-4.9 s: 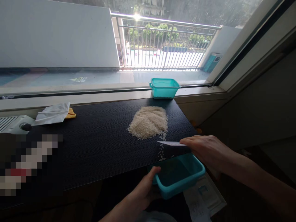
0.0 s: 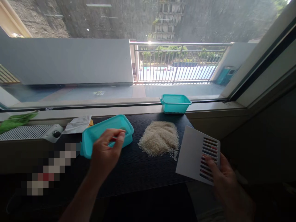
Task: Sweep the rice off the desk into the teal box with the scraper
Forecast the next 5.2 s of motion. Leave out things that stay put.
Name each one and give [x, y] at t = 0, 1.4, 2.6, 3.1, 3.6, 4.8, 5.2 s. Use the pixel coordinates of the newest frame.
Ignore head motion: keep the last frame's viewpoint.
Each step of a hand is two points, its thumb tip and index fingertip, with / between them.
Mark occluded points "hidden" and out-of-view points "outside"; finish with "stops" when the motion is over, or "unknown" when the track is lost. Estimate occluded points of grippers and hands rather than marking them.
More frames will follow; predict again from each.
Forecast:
teal plastic box: [106, 134] [158, 145] [182, 164] outside [200, 212] hidden [192, 214]
white slotted scraper: [199, 155] [212, 138] [221, 138] [199, 136] [192, 143] [199, 171] [212, 195]
left hand: [124, 133]/[125, 132] [135, 152]/[136, 144] [151, 156]/[163, 156] outside/[189, 218] [175, 197]/[177, 201] unknown
right hand: [205, 153]/[208, 146] [206, 146]/[206, 141] [215, 152]/[209, 145] [205, 137]/[204, 137] [202, 150]/[197, 147] [219, 180]/[205, 173] [236, 203]/[215, 193]

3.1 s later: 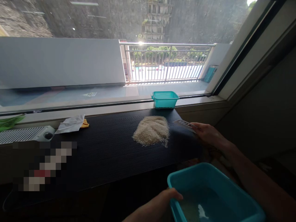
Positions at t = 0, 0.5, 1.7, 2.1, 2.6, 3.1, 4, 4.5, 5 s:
teal plastic box: [213, 196] [187, 185] hidden [181, 188] [181, 188] [178, 188] [180, 187] stops
white slotted scraper: [185, 125] [180, 131] [185, 152] [195, 168] [191, 168] [178, 162] [178, 127] [184, 157] [180, 147]
left hand: [173, 195]/[179, 192] [166, 177]/[170, 182] unknown
right hand: [189, 125]/[189, 125] [187, 135]/[183, 134] [200, 156]/[189, 153] [211, 170]/[196, 166] [207, 166]/[193, 165] [192, 161]/[181, 163] [186, 128]/[180, 131] [200, 161]/[188, 160] [194, 150]/[184, 149]

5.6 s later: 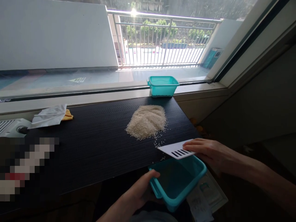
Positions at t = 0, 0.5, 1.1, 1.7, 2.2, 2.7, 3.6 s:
teal plastic box: [178, 179] [176, 181] [173, 182] [169, 181] [169, 180] [169, 180] [172, 179]
white slotted scraper: [178, 150] [166, 145] [176, 170] [160, 141] [153, 135] [165, 144] [184, 153]
left hand: [158, 171]/[161, 175] [155, 175]/[159, 176] [153, 175]/[159, 176] [149, 175]/[151, 177] [148, 174]/[149, 177] [149, 173]/[151, 176] [152, 173]/[154, 176]
right hand: [192, 151]/[182, 151] [182, 145]/[172, 145] [193, 169]/[179, 170] [175, 142]/[166, 143] [166, 133]/[160, 137] [180, 145]/[171, 146] [200, 161]/[188, 161]

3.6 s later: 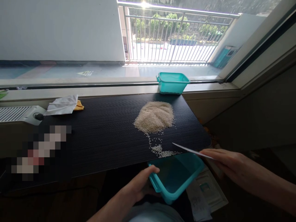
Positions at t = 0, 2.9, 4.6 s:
teal plastic box: [177, 175] [189, 171] hidden
white slotted scraper: [192, 151] [192, 135] [185, 114]
left hand: [158, 168]/[159, 171] [172, 163]/[173, 166] unknown
right hand: [209, 160]/[196, 159] [205, 140]/[198, 144] [191, 118]/[189, 122]

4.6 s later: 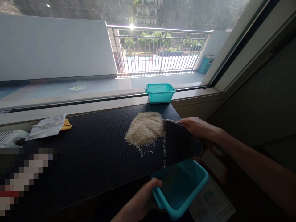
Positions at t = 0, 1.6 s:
white slotted scraper: [174, 122] [174, 163]
right hand: [179, 126]/[178, 129] [190, 169]/[179, 170]

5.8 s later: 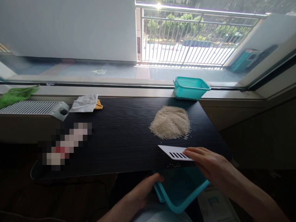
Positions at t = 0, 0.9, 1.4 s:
white slotted scraper: [177, 153] [185, 161] [157, 147]
right hand: [194, 155]/[180, 154] [206, 171]/[188, 164] [174, 142]/[162, 143]

